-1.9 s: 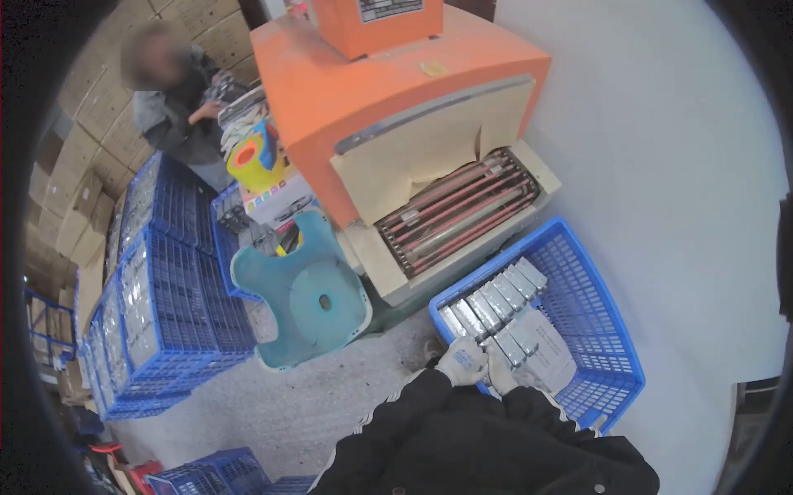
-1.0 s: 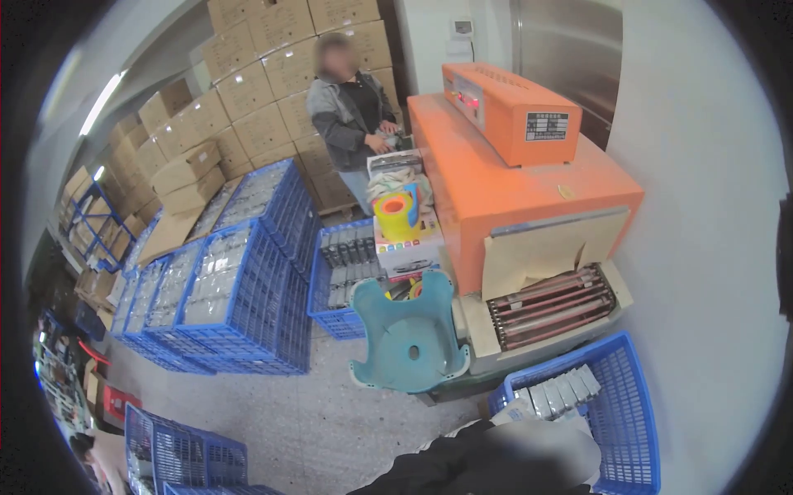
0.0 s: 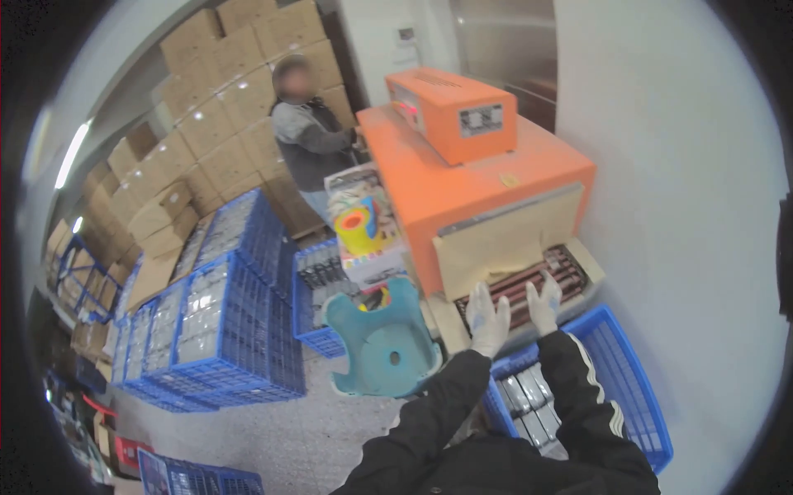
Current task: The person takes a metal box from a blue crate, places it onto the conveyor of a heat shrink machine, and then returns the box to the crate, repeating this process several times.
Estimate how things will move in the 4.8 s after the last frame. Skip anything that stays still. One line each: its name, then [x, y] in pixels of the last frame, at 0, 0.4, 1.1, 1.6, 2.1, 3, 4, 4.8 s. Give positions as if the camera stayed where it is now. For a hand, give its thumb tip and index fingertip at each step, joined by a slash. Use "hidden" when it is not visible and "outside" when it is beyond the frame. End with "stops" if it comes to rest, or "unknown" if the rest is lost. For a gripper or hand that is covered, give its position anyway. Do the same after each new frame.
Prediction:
shrink-wrapped silver metal box: hidden hidden hidden [522, 298] [528, 303] [608, 396] [568, 411] hidden
left hand: [501, 298]/[481, 283] [506, 299]/[482, 283] [511, 305]/[493, 288] [518, 313]/[498, 292] [521, 321]/[496, 301] [531, 437]/[531, 426] [535, 431]/[533, 428] [512, 327]/[485, 319]
right hand: [528, 284]/[541, 271] [526, 290]/[537, 277] [516, 297]/[523, 288] [522, 305]/[531, 294] [548, 291]/[565, 285] [608, 413]/[622, 406] [574, 408]/[583, 410] [563, 287]/[569, 279]

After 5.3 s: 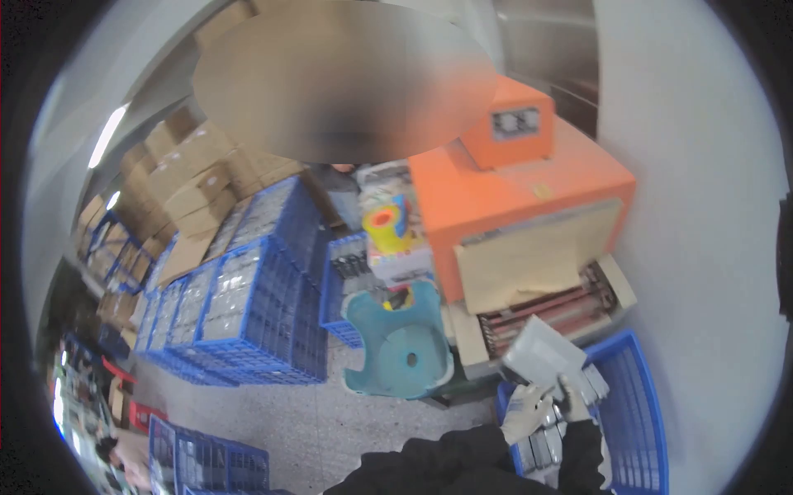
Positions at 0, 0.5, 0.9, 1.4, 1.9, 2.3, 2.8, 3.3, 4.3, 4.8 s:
shrink-wrapped silver metal box: [543, 354] [623, 414] [586, 424] [596, 419] stops
shrink-wrapped silver metal box: hidden hidden hidden [544, 314] [547, 327] [624, 398] [611, 411] stops
shrink-wrapped silver metal box: hidden hidden hidden hidden hidden hidden hidden hidden [564, 327] [559, 491]
left hand: [538, 379]/[541, 362] [539, 446]/[548, 436] [535, 449]/[538, 450] [544, 423]/[549, 412] [542, 366]/[522, 344] [540, 431]/[544, 413] [541, 438]/[549, 425] [543, 438]/[551, 430] [524, 381]/[503, 361] [511, 440]/[517, 427]
right hand: [553, 368]/[556, 355] [622, 425]/[640, 419] [588, 422]/[601, 418] [602, 394]/[619, 391] [584, 325]/[600, 329] [633, 406]/[648, 397] [609, 423]/[623, 409] [603, 423]/[615, 413] [578, 344]/[587, 345] outside

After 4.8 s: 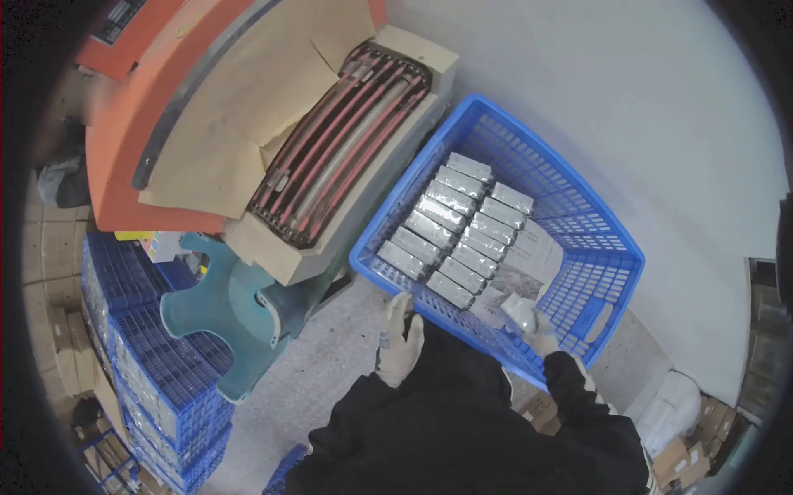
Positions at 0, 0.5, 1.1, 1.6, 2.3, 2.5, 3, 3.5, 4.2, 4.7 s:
shrink-wrapped silver metal box: [520, 312] [491, 316] stops
shrink-wrapped silver metal box: hidden hidden hidden [315, 157] [542, 267] [528, 284] [506, 303] stops
left hand: [415, 317]/[411, 296] [416, 327]/[412, 308] [412, 328]/[410, 309] [305, 218]/[276, 209] [451, 315]/[445, 290] [449, 313]/[447, 294] [452, 315]/[446, 294] [396, 281]/[375, 255] [309, 239]/[283, 219] [310, 228]/[306, 225]
right hand: [523, 334]/[534, 308] [497, 320]/[497, 309] [483, 307]/[480, 305] [370, 136]/[383, 103] [554, 283]/[572, 259] [539, 303]/[548, 276] [508, 333]/[515, 292] [447, 228]/[458, 224] [389, 130]/[402, 103] [365, 129]/[380, 110]

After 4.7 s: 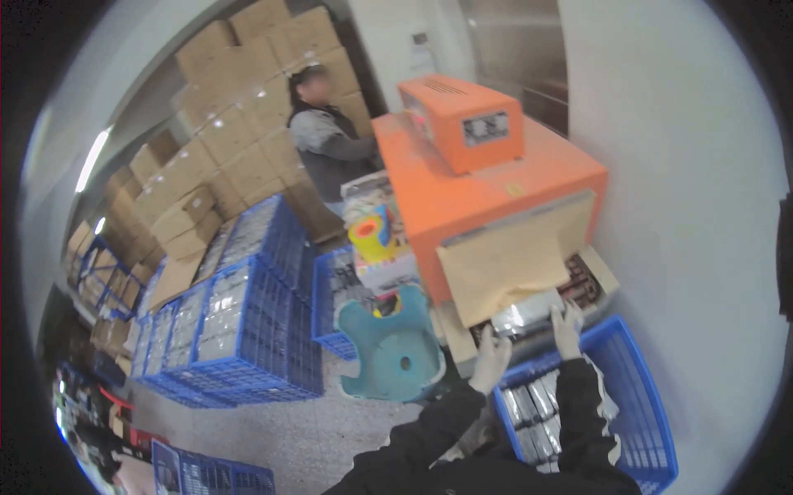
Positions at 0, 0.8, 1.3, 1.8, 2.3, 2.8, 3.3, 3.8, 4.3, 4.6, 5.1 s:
shrink-wrapped silver metal box: [527, 314] [618, 445] [570, 469] [563, 472] [566, 468] [571, 463] stops
shrink-wrapped silver metal box: hidden hidden hidden [518, 305] [521, 309] [604, 414] [579, 464] [575, 465] [581, 463] stops
left hand: [500, 340]/[499, 338] [531, 445]/[537, 434] [526, 449]/[534, 438] [529, 448]/[536, 434] [505, 337]/[495, 319] [540, 445]/[544, 424] [537, 454]/[537, 447] stops
right hand: [553, 307]/[564, 301] [614, 461]/[634, 453] [567, 464]/[578, 465] [560, 476]/[574, 465] [556, 313]/[567, 309] [618, 427]/[625, 421] [580, 463]/[588, 463] [564, 472]/[584, 460] [578, 461]/[596, 458] [563, 476]/[568, 487] outside

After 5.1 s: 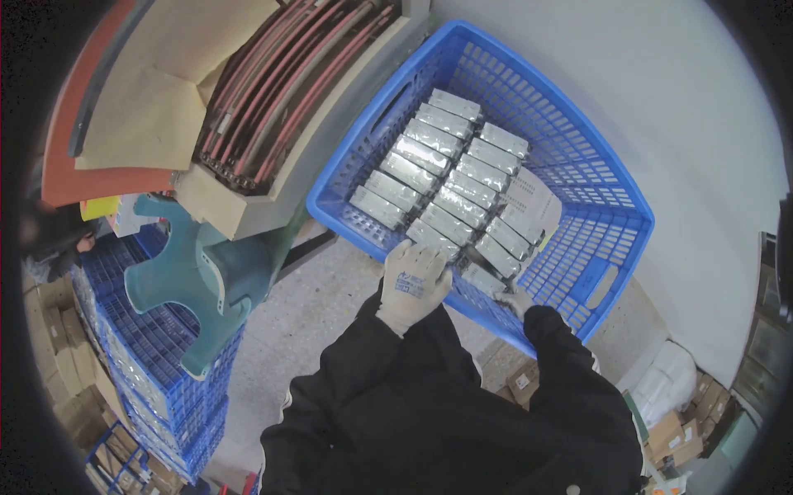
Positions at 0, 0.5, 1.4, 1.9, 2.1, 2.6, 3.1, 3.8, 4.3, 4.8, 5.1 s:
shrink-wrapped silver metal box: hidden hidden hidden hidden hidden hidden hidden [245, 83] [468, 144] [532, 206] [531, 208]
left hand: [448, 265]/[442, 262] [448, 265]/[441, 266] [450, 267]/[447, 260] [449, 264]/[439, 268] [446, 269]/[438, 273] [245, 131]/[237, 128] [226, 125]/[225, 132] [236, 130]/[230, 123] [419, 244]/[402, 215] [444, 264]/[453, 246] [448, 263]/[452, 247]
right hand: [495, 296]/[506, 280] [505, 258]/[521, 259] [505, 231]/[516, 215] [499, 228]/[511, 216] [497, 204]/[506, 192] [314, 39]/[314, 55] [327, 34]/[326, 34] [288, 25]/[324, 7] [523, 158]/[515, 142] [533, 227]/[541, 204] [527, 228]/[539, 207]

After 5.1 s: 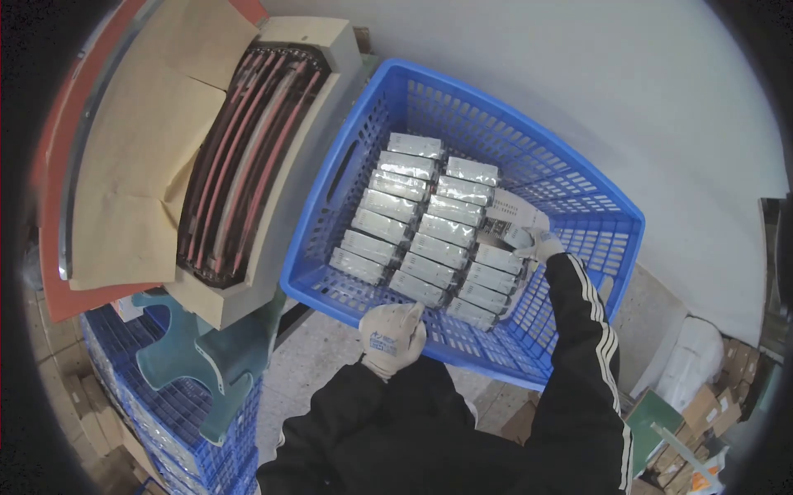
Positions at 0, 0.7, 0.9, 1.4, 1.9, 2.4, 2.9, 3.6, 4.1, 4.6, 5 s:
shrink-wrapped silver metal box: [512, 235] [498, 244] [504, 240] stops
shrink-wrapped silver metal box: hidden hidden [174, 212] [174, 212] [362, 223] [522, 209] [508, 217] hidden hidden [513, 220] [513, 220]
shrink-wrapped silver metal box: hidden hidden hidden hidden hidden hidden hidden [197, 198] [297, 207] [558, 193] [514, 201]
left hand: [422, 322]/[424, 305] [419, 321]/[413, 324] [419, 320]/[412, 328] [256, 295]/[215, 289] [361, 318]/[325, 295] [435, 315]/[429, 298] [437, 310]/[432, 296] [222, 277]/[203, 279] [317, 301]/[290, 282] [404, 299]/[393, 278] [408, 295]/[396, 277]
right hand: [513, 255]/[523, 228] [491, 230]/[496, 231] [507, 220]/[527, 215] [339, 139]/[370, 90] [442, 217]/[436, 193] [533, 229]/[539, 197] [505, 221]/[515, 206] [246, 157]/[265, 106] [342, 181]/[346, 157] [570, 217]/[572, 182] [517, 201]/[525, 191]

